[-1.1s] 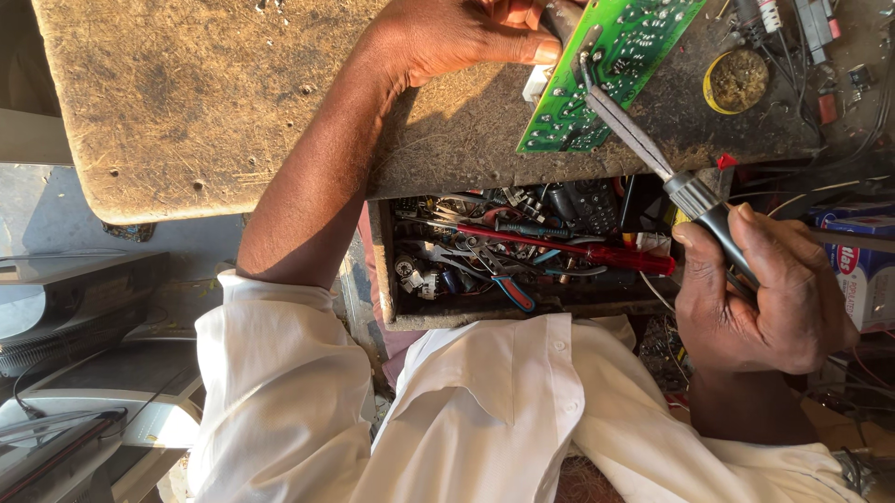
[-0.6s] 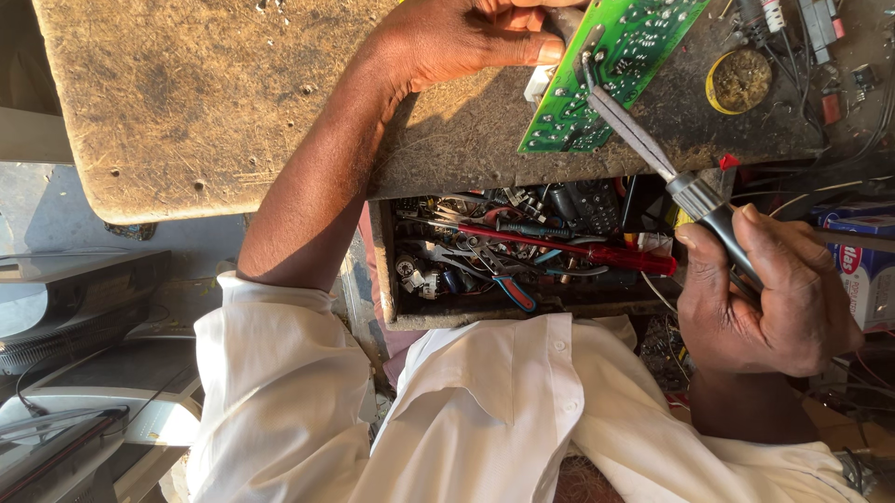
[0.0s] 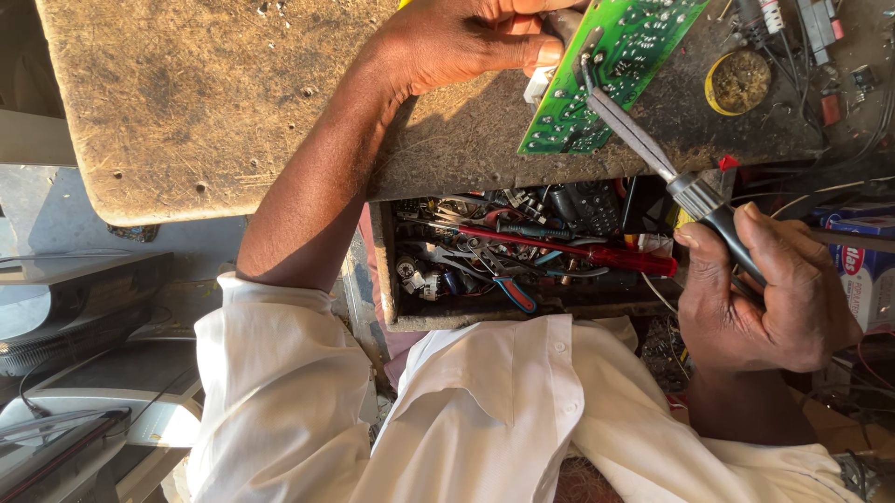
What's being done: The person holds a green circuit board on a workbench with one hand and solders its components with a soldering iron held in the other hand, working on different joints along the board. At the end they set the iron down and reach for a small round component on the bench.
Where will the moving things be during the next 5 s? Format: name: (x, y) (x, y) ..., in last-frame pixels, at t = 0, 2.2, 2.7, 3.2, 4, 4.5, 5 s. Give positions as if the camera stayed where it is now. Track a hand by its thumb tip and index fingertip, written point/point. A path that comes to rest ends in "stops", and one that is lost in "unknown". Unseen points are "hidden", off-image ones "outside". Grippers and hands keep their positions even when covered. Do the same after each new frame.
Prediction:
green circuit board: (611, 68) hidden hidden (611, 91) (598, 68) stops
soldering iron: (685, 190) (720, 246) (711, 248) (689, 228) (658, 190) (656, 189) (651, 193)
right hand: (696, 225)/(747, 212) (710, 272)/(780, 271) (704, 276)/(768, 278) (690, 259)/(740, 257) (662, 228)/(709, 217) (660, 229)/(709, 217) (652, 226)/(706, 213)

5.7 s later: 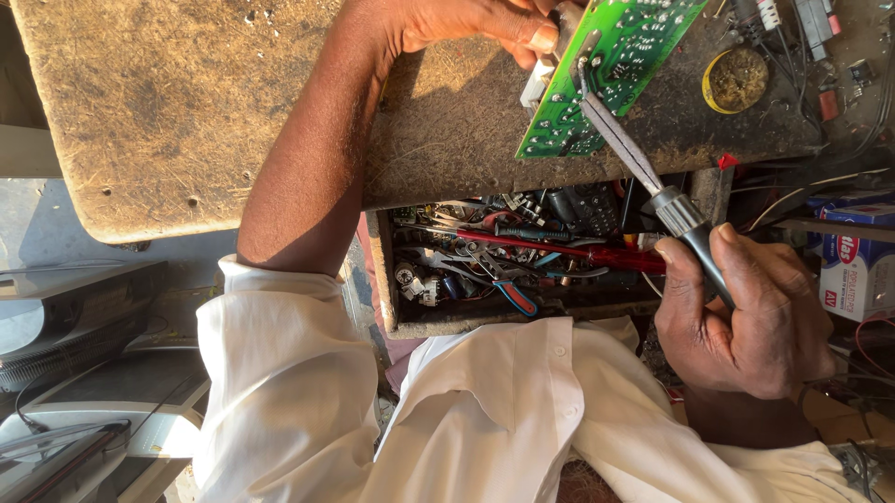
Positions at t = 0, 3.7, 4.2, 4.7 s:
green circuit board: (610, 70) (625, 87) (622, 82) (614, 71)
soldering iron: (670, 203) (771, 272) (714, 222) (687, 199)
left hand: (551, 36)/(560, 29) (628, 40)/(634, 33) (562, 47)/(592, 38) (590, 35)/(587, 26)
right hand: (670, 240)/(727, 223) (759, 292)/(833, 298) (716, 255)/(777, 248) (697, 237)/(748, 225)

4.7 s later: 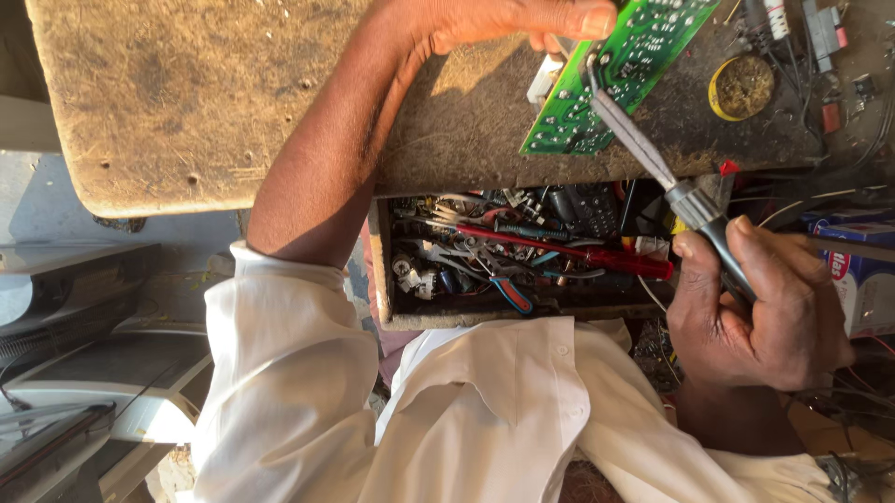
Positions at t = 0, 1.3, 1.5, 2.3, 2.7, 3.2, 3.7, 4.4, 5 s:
soldering iron: (684, 197) (684, 196) (681, 198) (679, 198) (675, 201) (659, 210) (650, 212) (647, 214) (642, 218)
left hand: (595, 30)/(594, 23) (562, 41)/(558, 40) (558, 34)/(555, 23) (551, 21)/(558, 12) (546, 34)/(556, 20) (547, 73)/(557, 58) (544, 94)/(551, 68) unknown
right hand: (692, 236)/(743, 224) (683, 235)/(738, 224) (676, 239)/(733, 228) (674, 234)/(729, 223) (672, 244)/(731, 234) (649, 246)/(706, 241) (637, 258)/(700, 245) (633, 261)/(693, 250) (620, 259)/(679, 247)

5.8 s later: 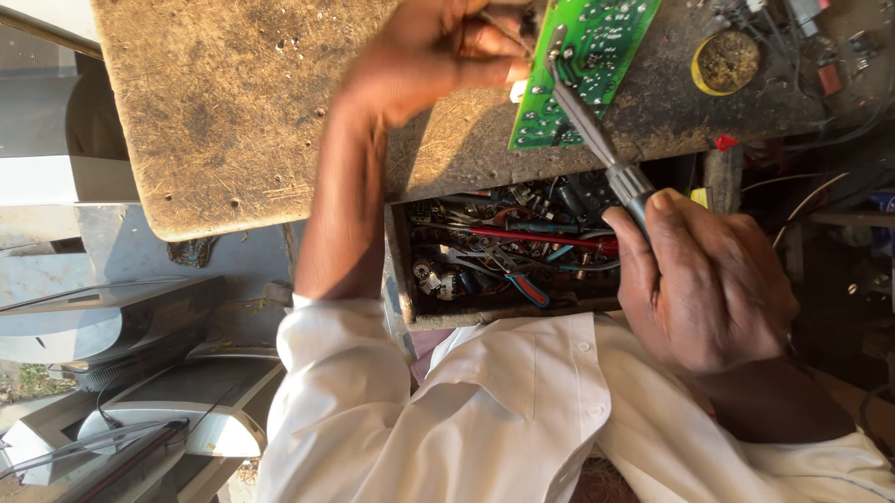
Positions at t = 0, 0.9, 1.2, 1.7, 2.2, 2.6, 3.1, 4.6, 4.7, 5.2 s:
green circuit board: (583, 63) (597, 73) (600, 63) (603, 47) (598, 48) (587, 68) (582, 64) stops
soldering iron: (624, 176) (642, 182) (642, 166) (645, 140) (634, 154) (650, 182) (649, 160) (613, 160) (612, 158) (619, 158)
left hand: (524, 69)/(531, 19) (599, 101)/(566, 36) (597, 90)/(566, 15) (594, 87)/outside (588, 91)/(567, 23) (530, 76)/(533, 19) (535, 39)/(556, 24) (530, 26)/(538, 23) (531, 27)/(534, 31) (535, 34)/(500, 49)
right hand: (611, 212)/(661, 195) (632, 217)/(683, 197) (630, 206)/(682, 179) (638, 184)/(691, 151) (634, 196)/(681, 167) (649, 213)/(699, 199) (655, 197)/(700, 175) (609, 202)/(658, 177) (610, 199)/(656, 173) (615, 199)/(656, 177)

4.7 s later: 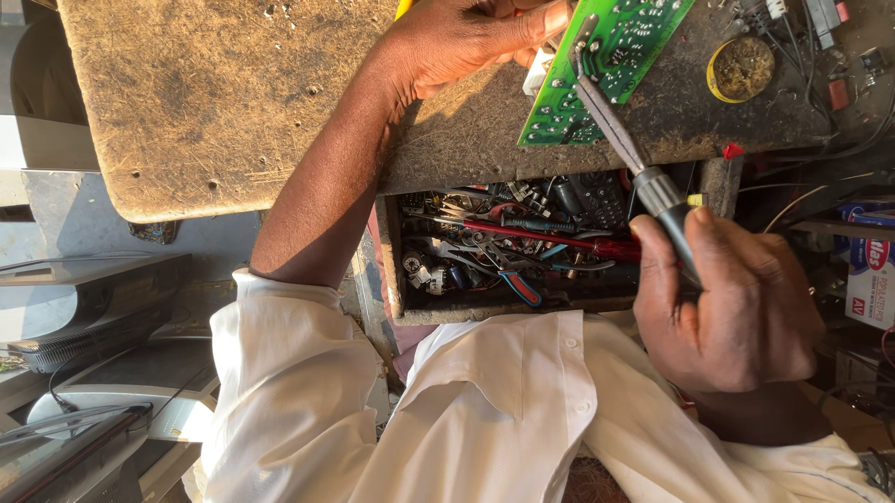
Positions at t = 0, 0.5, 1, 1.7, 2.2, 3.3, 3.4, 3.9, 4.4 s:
left hand: (558, 26)/(556, 29) (559, 33)/(517, 44) (560, 35)/(524, 39) (555, 36)/(564, 16) (558, 33)/(556, 29) (551, 38)/(530, 32) (556, 40)/(545, 27) (559, 39)/(554, 21) (551, 48)/outside
right hand: (641, 223)/(702, 204) (646, 223)/(700, 208) (627, 231)/(684, 214) (650, 214)/(710, 193) (636, 220)/(703, 196) (645, 213)/(711, 193) stops

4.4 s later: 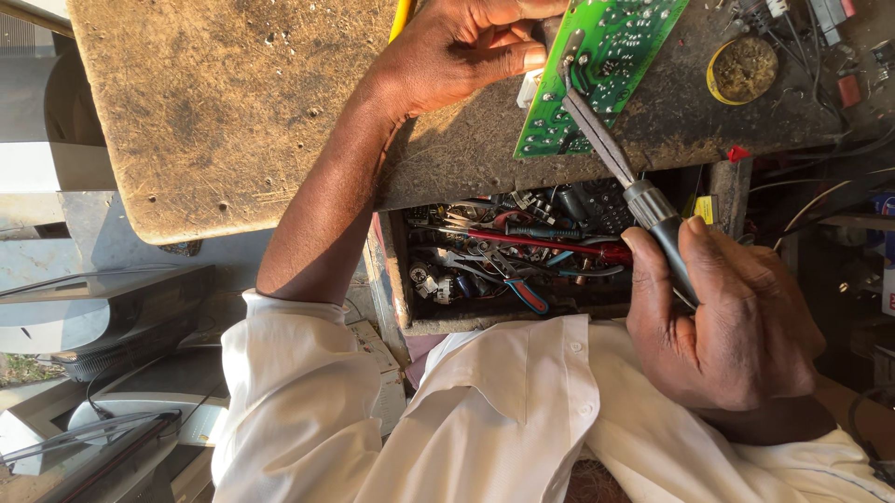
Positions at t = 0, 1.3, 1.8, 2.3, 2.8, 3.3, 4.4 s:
green circuit board: (600, 70) (595, 73) (593, 73) (589, 80) (596, 95) (601, 78) (589, 84)
soldering iron: (642, 196) (637, 201) (644, 200) (646, 210) (654, 233) (660, 207) (674, 196)
left hand: (540, 65)/(570, 10) (544, 66)/(563, 24) (537, 59)/(521, 42) (530, 51)/(519, 41) (589, 155)/(551, 44) (586, 131)/(590, 93) (543, 58)/(541, 49)
right hand: (634, 237)/(695, 220) (628, 239)/(688, 222) (641, 243)/(696, 223) (640, 254)/(691, 240) (650, 269)/(701, 269) (664, 247)/(714, 234) (685, 237)/(723, 220)

